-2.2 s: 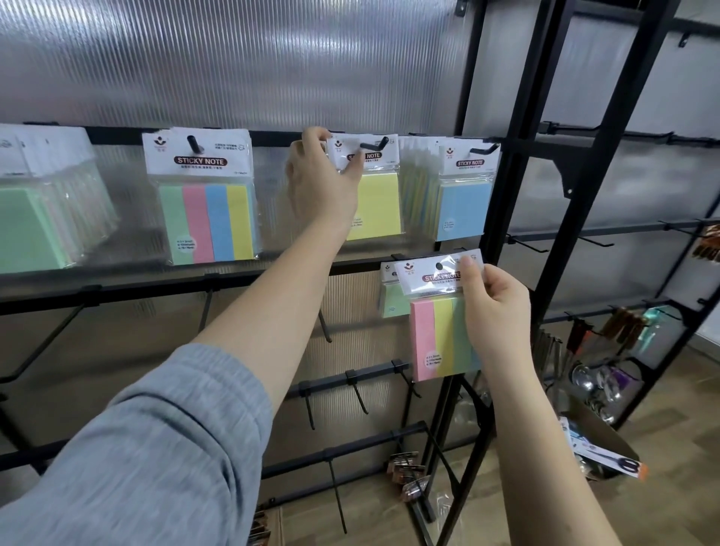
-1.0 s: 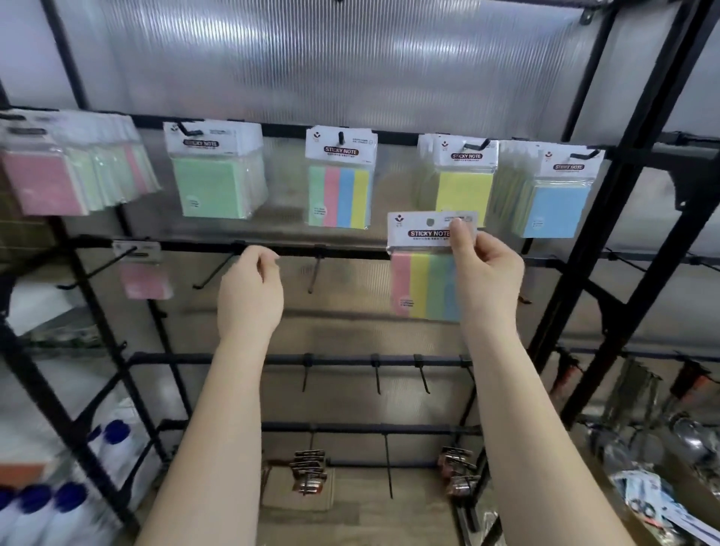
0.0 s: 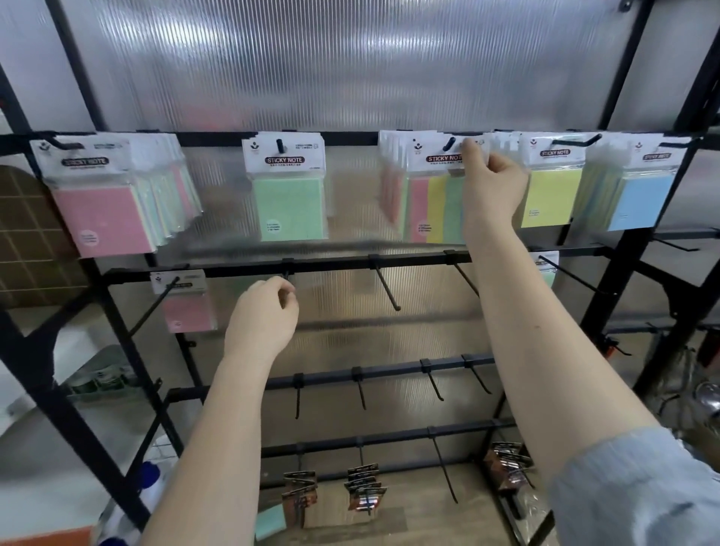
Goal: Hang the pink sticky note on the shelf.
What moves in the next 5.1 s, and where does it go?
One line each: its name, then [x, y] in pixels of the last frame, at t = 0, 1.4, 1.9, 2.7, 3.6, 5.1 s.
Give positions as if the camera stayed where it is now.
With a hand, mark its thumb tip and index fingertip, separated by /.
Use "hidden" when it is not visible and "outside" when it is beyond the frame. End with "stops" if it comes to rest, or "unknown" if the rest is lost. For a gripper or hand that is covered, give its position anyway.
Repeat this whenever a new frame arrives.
pink sticky note pack: [186, 302] [186, 302] [186, 302] [185, 309] [106, 363] [20, 344]
blue sticky note pack: hidden hidden hidden hidden [178, 299] [151, 342]
left hand: [287, 290]/[292, 283] [115, 298]/[126, 304] [163, 299]/[171, 307] [159, 291]/[167, 307] [73, 316]/[77, 344] outside
right hand: [463, 142]/[480, 175] [291, 257]/[279, 268] [270, 262]/[265, 267] [270, 256]/[263, 268] [212, 294]/[214, 302] [169, 313]/[162, 336]

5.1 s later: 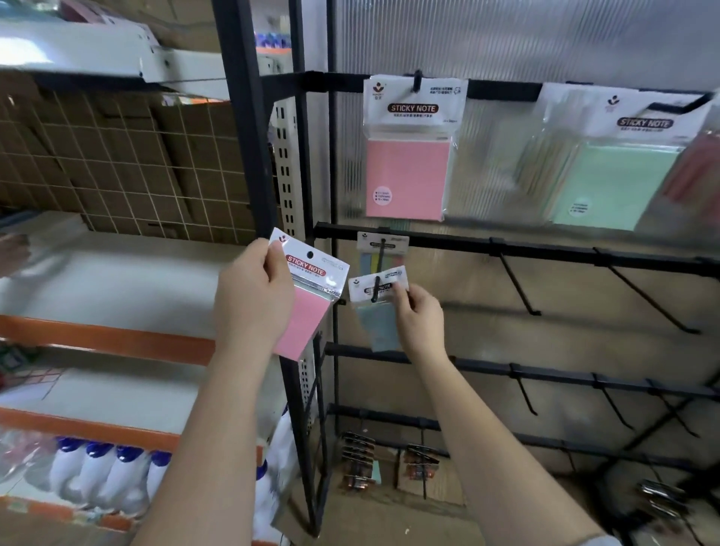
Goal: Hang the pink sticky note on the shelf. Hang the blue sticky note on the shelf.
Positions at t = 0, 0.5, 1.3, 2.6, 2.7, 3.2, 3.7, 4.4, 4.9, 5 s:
pink sticky note pack: [302, 295] [302, 293] [392, 182] [411, 148] [414, 148] [410, 148] [410, 148] hidden hidden hidden
blue sticky note pack: [380, 310] [385, 338] [531, 300] [571, 303] [579, 302] [629, 306] outside outside outside outside
left hand: [276, 239]/[280, 268] [265, 232]/[266, 273] [359, 94]/[363, 142] [379, 92]/[355, 99] [385, 111]/[359, 111] [453, 211]/[453, 213] [609, 264]/[612, 248] outside outside outside
right hand: [397, 282]/[386, 304] [399, 287]/[397, 319] [579, 241]/[573, 299] [626, 249]/[592, 291] [638, 248]/[601, 291] [701, 251]/[657, 298] outside outside outside outside

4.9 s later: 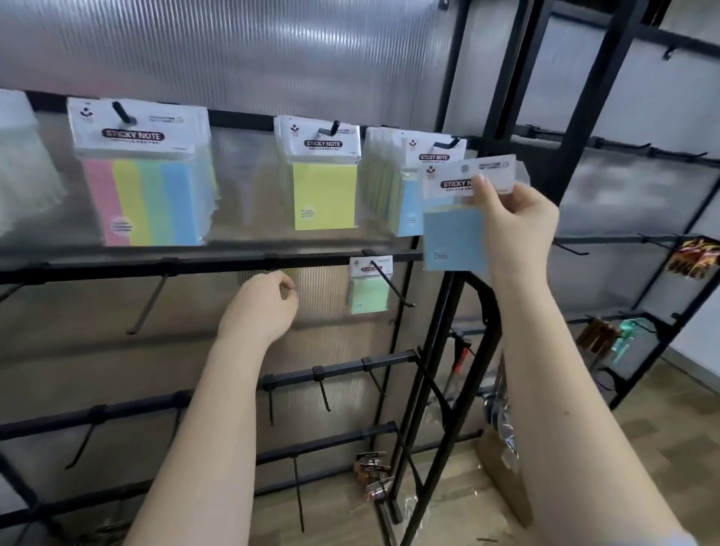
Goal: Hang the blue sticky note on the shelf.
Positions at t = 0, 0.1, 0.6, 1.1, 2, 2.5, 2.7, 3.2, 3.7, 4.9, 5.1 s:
blue sticky note pack: [461, 214] [452, 195] [448, 183] [434, 186] stops
green sticky note pack: [369, 285] [369, 285] [369, 285] [369, 285] [371, 285] [369, 288] [379, 292] [400, 322] [450, 323] [500, 297] [506, 295]
yellow sticky note pack: hidden hidden hidden hidden hidden hidden hidden [378, 279] [378, 279] [384, 285] [389, 293]
left hand: [290, 285]/[294, 280] [294, 278]/[296, 273] [303, 263]/[302, 261] [298, 270]/[299, 267] [293, 283]/[294, 277] [288, 292]/[289, 288] [286, 292]/[287, 287] [308, 290]/[313, 287] [350, 282]/[337, 276] [366, 279]/[371, 284] [363, 278]/[373, 288]
right hand: [477, 174]/[467, 193] [469, 154]/[459, 173] [469, 140]/[459, 163] [448, 145]/[459, 149] [393, 286]/[379, 278] [378, 281]/[375, 283] [391, 288]/[390, 296] [410, 297]/[404, 311] [450, 280]/[443, 302] [514, 258]/[498, 272] [519, 255]/[503, 269]

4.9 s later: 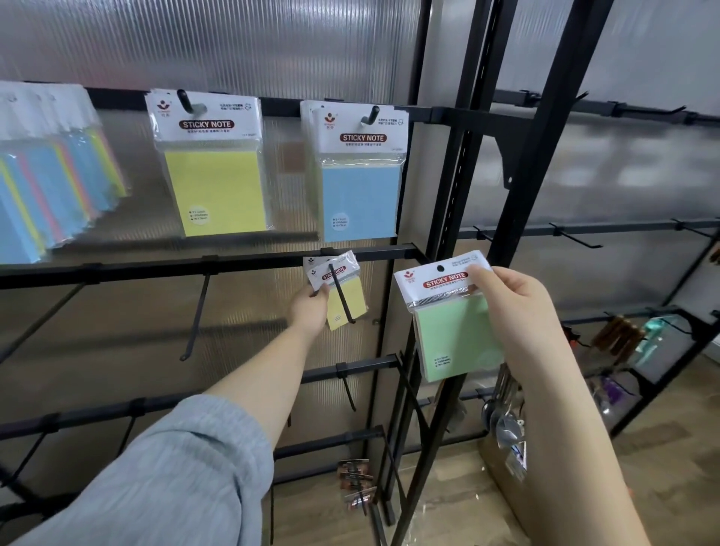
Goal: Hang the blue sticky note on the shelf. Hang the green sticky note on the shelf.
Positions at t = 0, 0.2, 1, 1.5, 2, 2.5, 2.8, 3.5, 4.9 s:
green sticky note pack: [452, 316] [461, 316] [512, 333] [433, 326] [351, 326] [349, 325] [350, 318] [353, 311] outside
yellow sticky note pack: [340, 290] [340, 301] [342, 360] [253, 316] [193, 189] [209, 163] [208, 169] [221, 177] [221, 177]
left hand: [323, 282]/[331, 287] [315, 282]/[327, 294] [304, 323]/[320, 347] [215, 270]/[239, 283] [141, 130]/[158, 139] [158, 101]/[178, 111] [159, 114]/[172, 140] [156, 133]/[140, 144] outside
right hand: [473, 266]/[451, 284] [478, 263]/[456, 281] [521, 269]/[498, 295] [453, 262]/[430, 291] [384, 259]/[360, 292] [382, 258]/[354, 284] [379, 255]/[355, 281] [373, 249]/[352, 277] outside

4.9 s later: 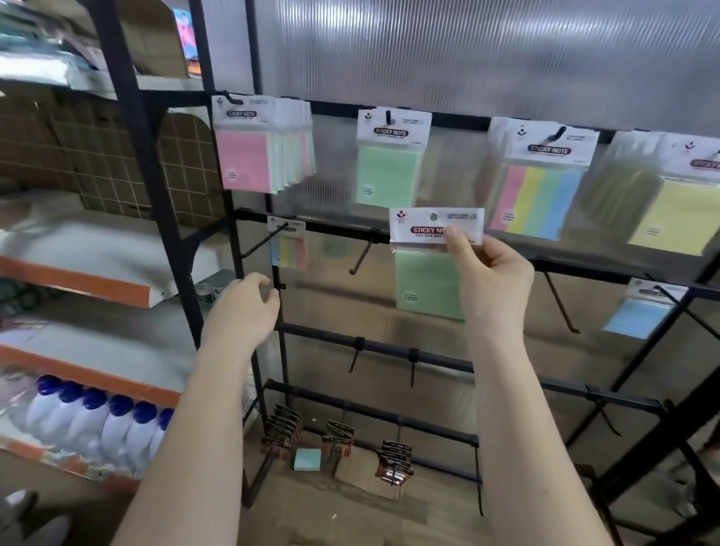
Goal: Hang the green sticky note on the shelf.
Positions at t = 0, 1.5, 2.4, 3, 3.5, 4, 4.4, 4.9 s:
green sticky note pack: [433, 262] [376, 161] [385, 162] stops
multicolor striped sticky note pack: [288, 244] [288, 244] [288, 244] [288, 244] [283, 250] [250, 272] [238, 267] [350, 287]
left hand: [272, 284]/[266, 274] [268, 227]/[272, 223] [264, 217]/[269, 222] [278, 238]/[278, 238] [272, 230]/[278, 243] [239, 241]/[240, 259] [225, 238]/[223, 261] [340, 251]/[329, 279]
right hand: [448, 224]/[442, 238] [398, 128]/[398, 162] [395, 191]/[385, 197] [377, 237]/[379, 236] [374, 238]/[375, 238] [355, 277]/[378, 270] [370, 301]/[402, 294] [507, 361]/[558, 361]

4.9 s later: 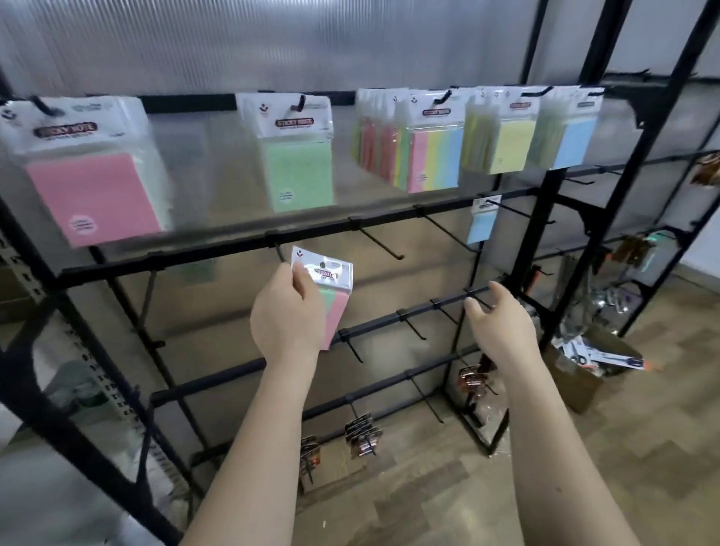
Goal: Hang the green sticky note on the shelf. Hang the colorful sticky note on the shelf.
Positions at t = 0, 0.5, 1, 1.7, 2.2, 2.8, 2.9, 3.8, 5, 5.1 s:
multicolor striped sticky note pack: [323, 297] [512, 269] [539, 222] [511, 185] [530, 189] [580, 216] [585, 221] [571, 199] [595, 227] [595, 230]
blue sticky note pack: [484, 220] [484, 220] [484, 220] [486, 217] [502, 223] [549, 244] [559, 245] [611, 122] [583, 127] [583, 127]
left hand: [291, 266]/[297, 300] [470, 243]/[483, 273] [510, 201]/[516, 228] [487, 173]/[485, 194] [505, 176]/[501, 198] [546, 205]/[554, 229] [553, 209]/[558, 234] [541, 181]/[540, 209] [574, 209]/[553, 229] [575, 212]/[550, 234]
right hand: [469, 294]/[493, 277] [577, 274]/[583, 256] [561, 230]/[554, 225] [494, 206]/[499, 214] [506, 207]/[517, 216] [547, 218]/[547, 235] [554, 218]/[559, 231] [619, 88]/[620, 104] [589, 165]/[584, 158] [587, 179]/[581, 171]

